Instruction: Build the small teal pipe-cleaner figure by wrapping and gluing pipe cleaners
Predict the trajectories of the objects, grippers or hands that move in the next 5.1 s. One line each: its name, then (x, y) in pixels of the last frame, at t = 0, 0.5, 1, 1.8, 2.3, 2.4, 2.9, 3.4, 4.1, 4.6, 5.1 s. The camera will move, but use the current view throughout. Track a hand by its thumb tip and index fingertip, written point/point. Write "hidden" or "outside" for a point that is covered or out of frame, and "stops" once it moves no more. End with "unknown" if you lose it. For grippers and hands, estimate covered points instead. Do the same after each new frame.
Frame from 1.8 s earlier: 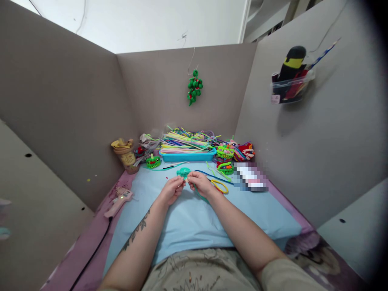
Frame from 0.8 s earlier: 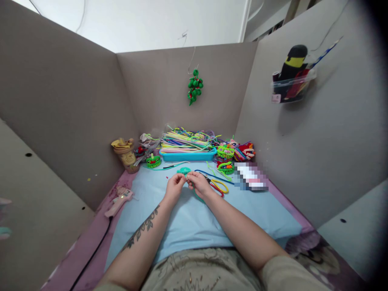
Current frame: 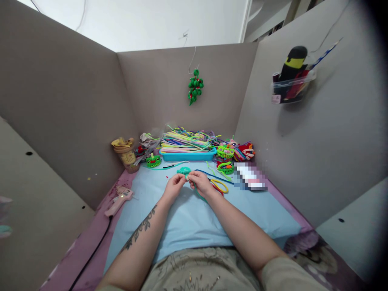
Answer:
long teal pipe cleaner: (198, 194) (187, 179) (186, 180) (184, 179) (190, 193) (190, 194) (185, 180) (184, 181) (189, 194) (189, 196) (196, 196)

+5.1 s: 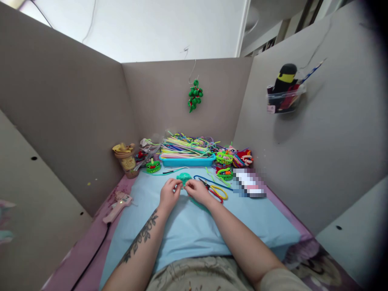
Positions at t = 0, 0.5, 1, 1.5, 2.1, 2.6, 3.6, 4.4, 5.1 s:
long teal pipe cleaner: (196, 202) (197, 203) (196, 203) (195, 202) (194, 205) (196, 206) (198, 206) (203, 204) (185, 185)
left hand: (181, 184)/(183, 183) (181, 186)/(183, 186) (183, 186)/(184, 188) (181, 185)/(182, 190) (182, 183)/(181, 187) (182, 185)/(181, 190) (184, 185)/(185, 186) (185, 187)/(185, 191) (183, 185)/(184, 187)
right hand: (186, 188)/(187, 191) (187, 187)/(187, 189) (186, 186)/(187, 188) (184, 186)/(187, 189) (182, 189)/(186, 189) (183, 187)/(188, 190) (185, 185)/(189, 188) (186, 186)/(189, 188) (187, 183)/(186, 182)

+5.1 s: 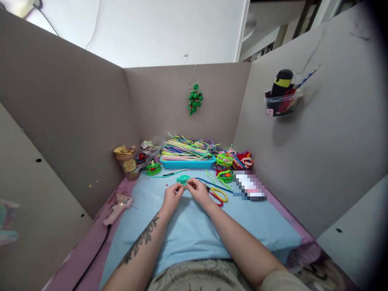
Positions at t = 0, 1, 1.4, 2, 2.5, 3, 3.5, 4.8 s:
long teal pipe cleaner: (185, 188) (186, 188) (185, 189) (184, 187) (184, 188) (184, 187) (184, 187) (197, 204)

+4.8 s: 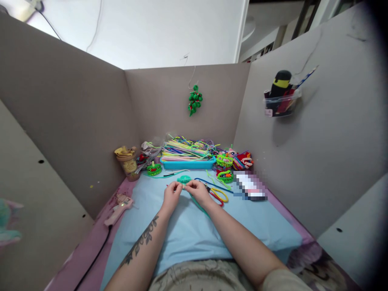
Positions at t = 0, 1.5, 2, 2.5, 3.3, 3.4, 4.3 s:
long teal pipe cleaner: (198, 205) (204, 209) (204, 210) (202, 211) (200, 209) stops
left hand: (181, 185)/(182, 189) (184, 189)/(186, 191) (184, 190)/(186, 193) (186, 192)/(189, 187) (187, 189)/(186, 189) stops
right hand: (184, 187)/(188, 189) (187, 190)/(188, 194) (187, 193)/(188, 197) (188, 190)/(191, 194) (186, 189)/(190, 192) stops

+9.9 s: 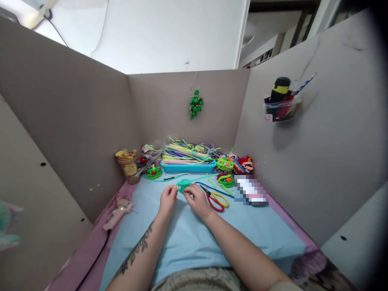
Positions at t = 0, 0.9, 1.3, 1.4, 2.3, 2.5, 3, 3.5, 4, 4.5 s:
long teal pipe cleaner: (197, 180) (206, 184) (206, 193) (205, 193) (206, 200) (206, 202) (204, 204) (205, 205) (203, 202) (199, 210)
left hand: (178, 186)/(177, 190) (186, 190)/(184, 194) (185, 191)/(184, 194) (185, 190)/(184, 194) (186, 189)/(184, 194) (185, 189)/(184, 193) (185, 190)/(183, 194) (186, 190)/(183, 194) (184, 189)/(183, 193) (183, 188)/(181, 192)

